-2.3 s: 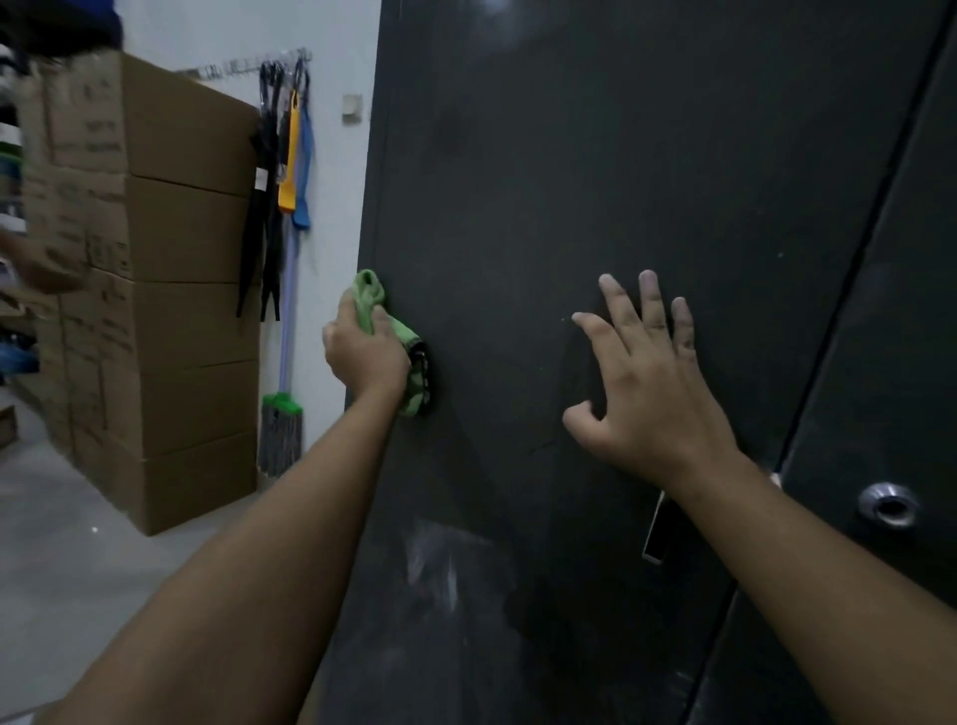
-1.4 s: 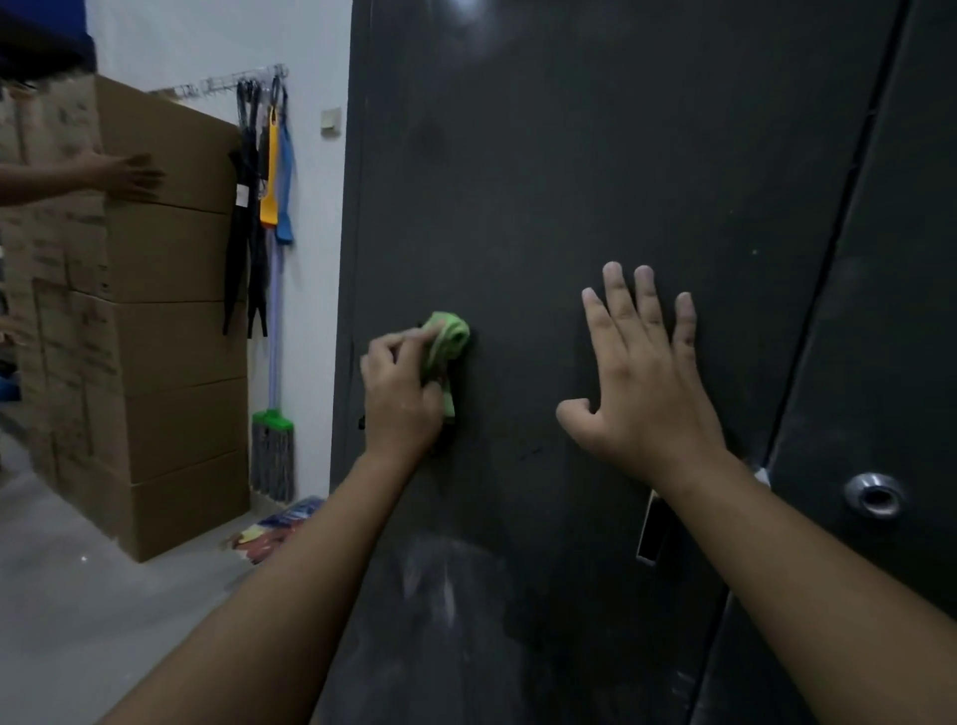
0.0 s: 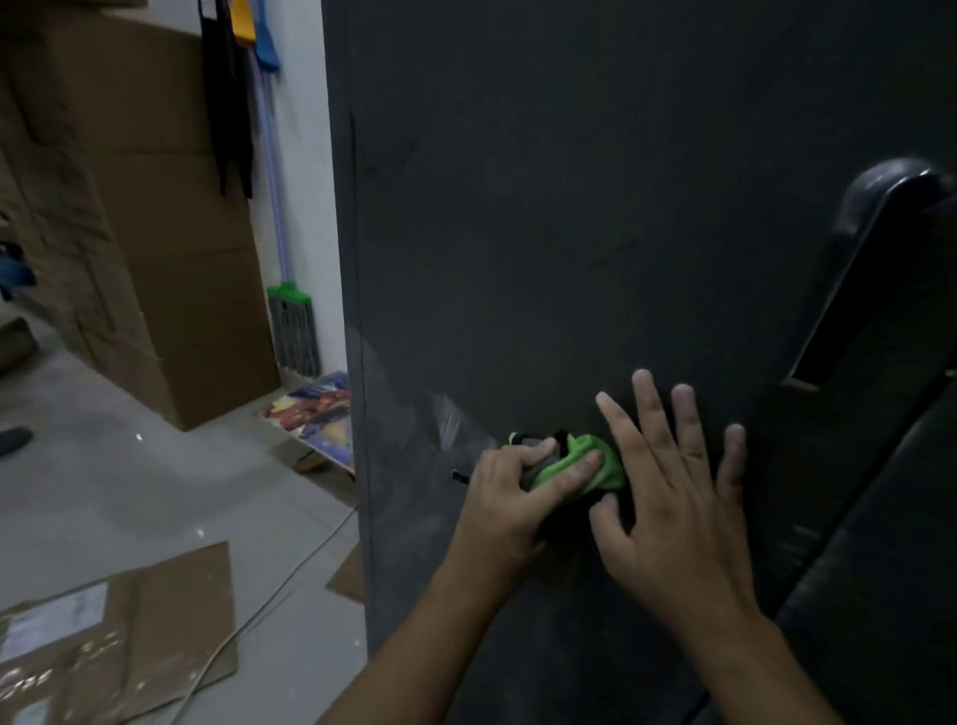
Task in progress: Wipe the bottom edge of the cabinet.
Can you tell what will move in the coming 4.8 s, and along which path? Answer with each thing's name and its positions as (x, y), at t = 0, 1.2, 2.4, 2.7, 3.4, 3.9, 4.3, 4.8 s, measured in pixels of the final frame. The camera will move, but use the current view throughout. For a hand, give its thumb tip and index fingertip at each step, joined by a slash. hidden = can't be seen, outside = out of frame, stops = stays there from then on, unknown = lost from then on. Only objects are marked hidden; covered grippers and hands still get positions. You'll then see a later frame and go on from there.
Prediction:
green cleaning cloth: (568, 465) (396, 363) (665, 558) (687, 521) (704, 638) (817, 588) (763, 643) (653, 670)
left hand: (578, 499)/(588, 450) (393, 385)/(377, 343) (662, 575)/(682, 535) (634, 542)/(691, 493) (707, 645)/(740, 634) (768, 605)/(829, 549) (758, 672)/(789, 632) (649, 681)/(708, 690)
right hand: (604, 502)/(604, 393) (564, 507)/(577, 422) (751, 552)/(756, 463) (860, 620)/(919, 545) (835, 651)/(877, 587) (853, 674)/(869, 587) (934, 711)/(917, 611) (872, 689)/(863, 593)

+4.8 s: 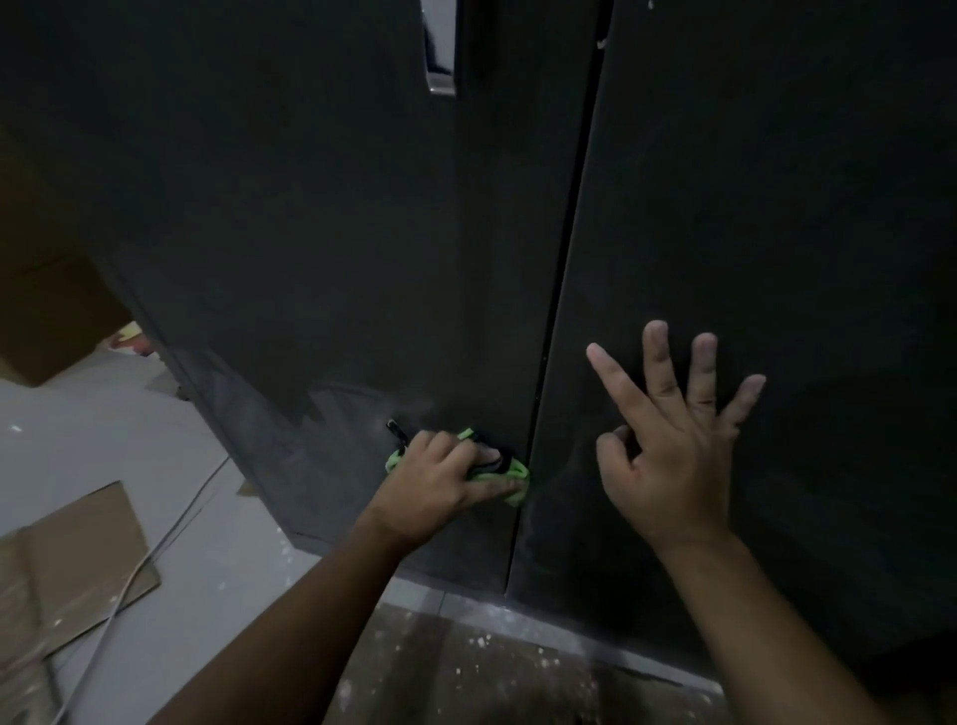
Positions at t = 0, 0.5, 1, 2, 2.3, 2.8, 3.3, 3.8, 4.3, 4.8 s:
green cleaning cloth: (478, 465) (322, 393) (207, 367) (265, 436) (266, 411) (358, 459) (350, 445) (503, 488) (462, 546) (587, 424)
left hand: (480, 475)/(521, 466) (309, 424)/(305, 380) (204, 393)/(191, 358) (249, 422)/(229, 415) (272, 412)/(246, 402) (380, 454)/(356, 445) (356, 438)/(325, 417) (530, 526)/(497, 499) (493, 554)/(517, 534) (575, 421)/(585, 383)
right hand: (623, 420)/(607, 339) (572, 400)/(551, 320) (432, 429)/(389, 359) (384, 393)/(366, 335) (386, 396)/(358, 343) (389, 398)/(353, 346) (425, 410)/(380, 359) (546, 393)/(501, 350) (568, 429)/(541, 358) (786, 402)/(743, 344)

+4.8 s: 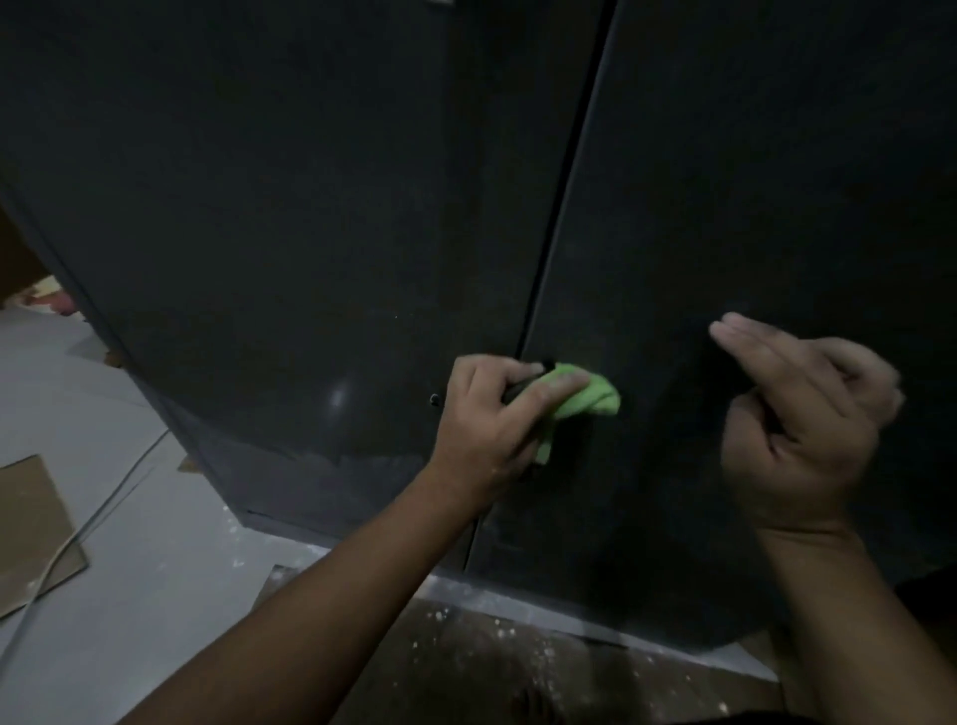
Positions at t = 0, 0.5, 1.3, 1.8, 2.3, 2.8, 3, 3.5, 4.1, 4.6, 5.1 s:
green cleaning cloth: (565, 399) (581, 439) (485, 542) (513, 418) (753, 139) (637, 473) (616, 459) (822, 489) (777, 404) (956, 418) (731, 487)
left hand: (551, 396)/(566, 356) (570, 456)/(612, 426) (478, 537)/(505, 530) (484, 416)/(520, 379) (697, 198)/(767, 90) (635, 493)/(656, 478) (581, 463)/(627, 436) (801, 567)/(866, 479) (579, 465)/(633, 363) (551, 465)/(606, 357) (551, 469)/(601, 377)
right hand: (765, 380)/(730, 320) (671, 451)/(696, 343) (608, 436)/(653, 388) (630, 456)/(654, 386) (843, 437)/(917, 336) (719, 468)/(808, 360) (688, 510)/(701, 392) (766, 504)/(857, 422) (711, 425)/(770, 339) (902, 446)/outside (685, 490)/(729, 473)

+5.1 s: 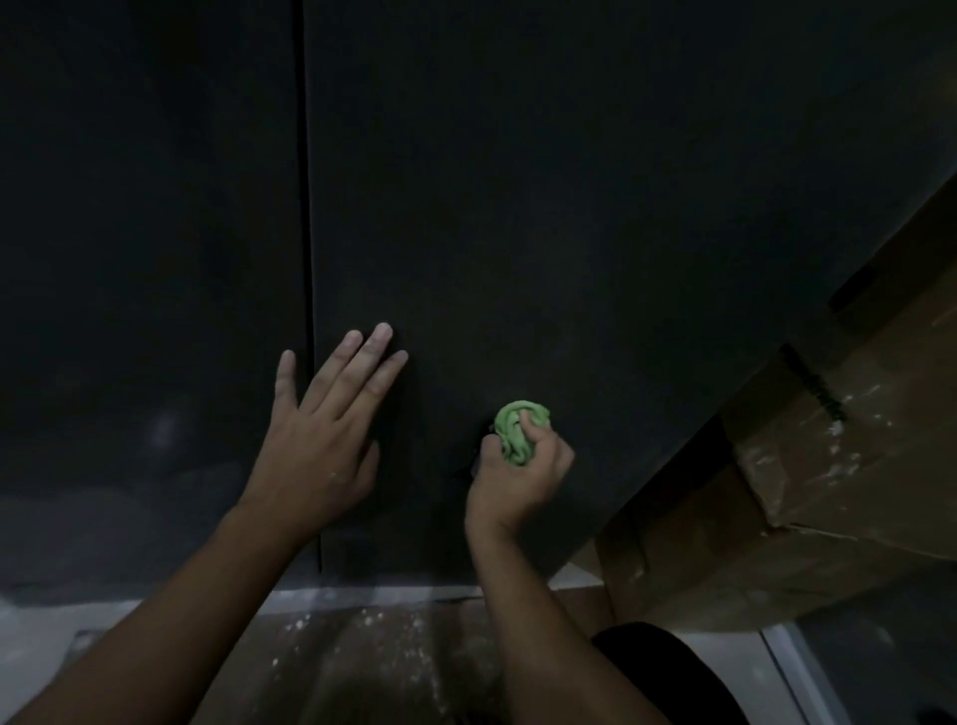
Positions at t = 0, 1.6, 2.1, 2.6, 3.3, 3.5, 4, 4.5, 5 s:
green cleaning cloth: (519, 429) hidden hidden (373, 494) (350, 554) (322, 555) (298, 571) (308, 557) (314, 539)
left hand: (364, 444)/(394, 351) (315, 468)/(342, 409) (300, 462)/(336, 412) (297, 472)/(335, 414) (311, 552)/(301, 561) (326, 532)/(334, 554) (282, 543)/(307, 558) (302, 544)/(291, 562) (310, 526)/(288, 533)

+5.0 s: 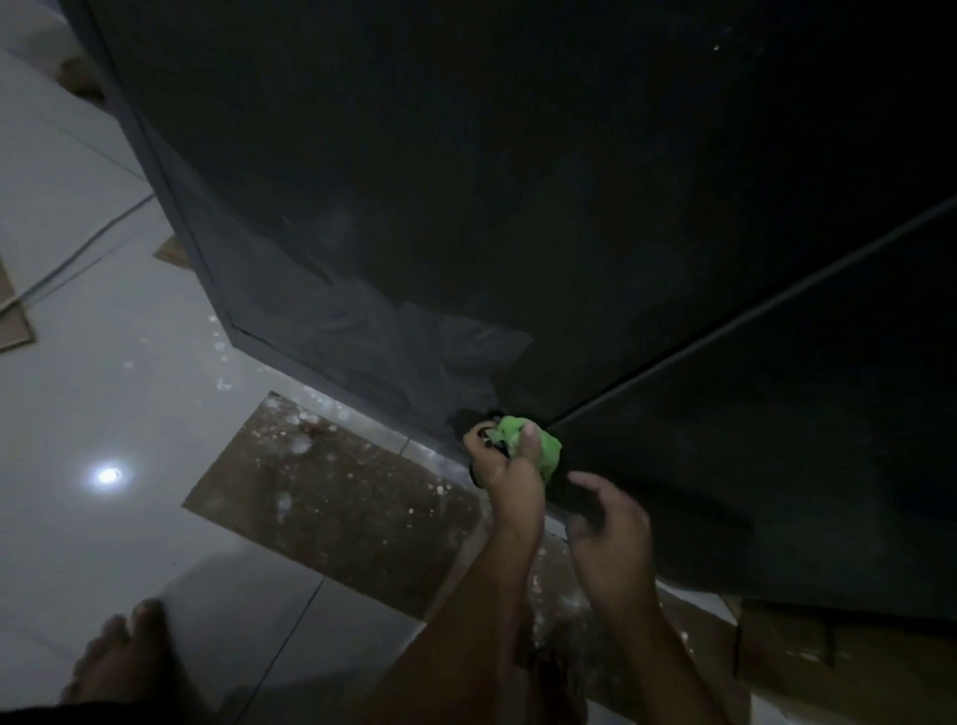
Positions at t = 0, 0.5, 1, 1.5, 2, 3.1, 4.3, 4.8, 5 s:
green cleaning cloth: (523, 444) (423, 312) (433, 326) (539, 310) outside (219, 186) (298, 269) (285, 307) (285, 309)
left hand: (527, 429)/(498, 421) (432, 269)/(395, 285) (476, 306)/(426, 303) (563, 313)/(535, 267) outside (150, 114)/(144, 133) (286, 247)/(259, 237) (256, 296)/(231, 279) (257, 296)/(236, 285)
right hand: (570, 520)/(565, 473) (561, 438)/(532, 410) (672, 345)/(625, 264) (668, 300)/(635, 268) outside (517, 295)/(492, 225) (469, 290)/(446, 234) (468, 294)/(458, 262) (468, 302)/(455, 254)

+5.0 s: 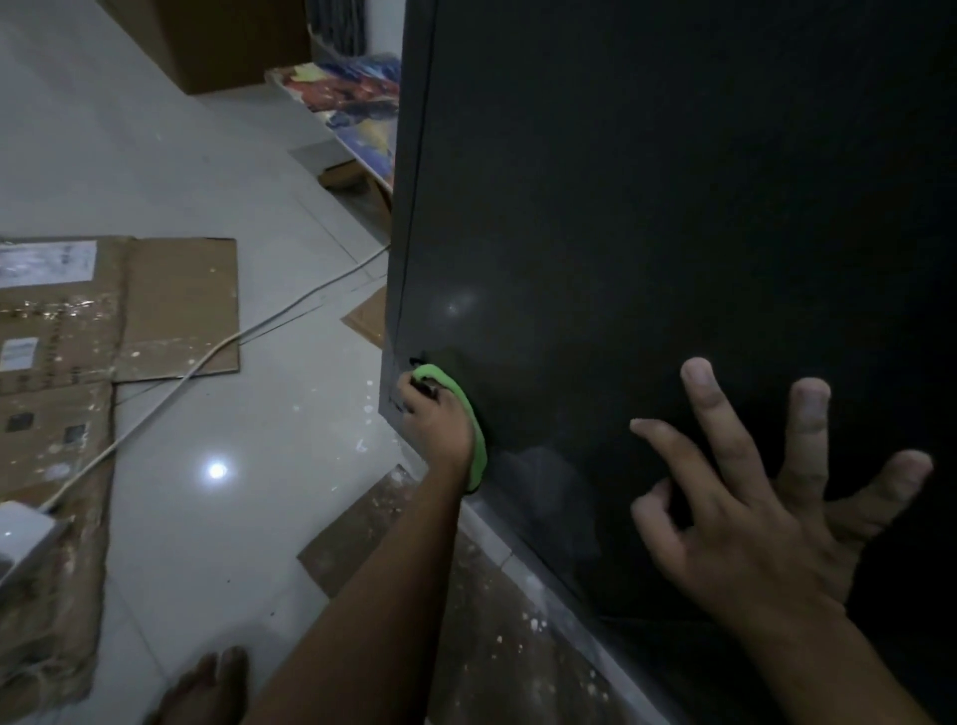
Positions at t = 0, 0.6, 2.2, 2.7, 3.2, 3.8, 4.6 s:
green cleaning cloth: (447, 404) (592, 552) (384, 360) (417, 414) (446, 462) (378, 402) (529, 546)
left hand: (429, 387)/(414, 372) (615, 563)/(624, 531) (378, 373)/(368, 340) unknown
right hand: (672, 476)/(663, 419) (669, 478)/(662, 439) (609, 509)/(584, 421) (586, 516)/(567, 429) (566, 500)/(559, 433) (577, 511)/(558, 432) (581, 524)/(568, 458)

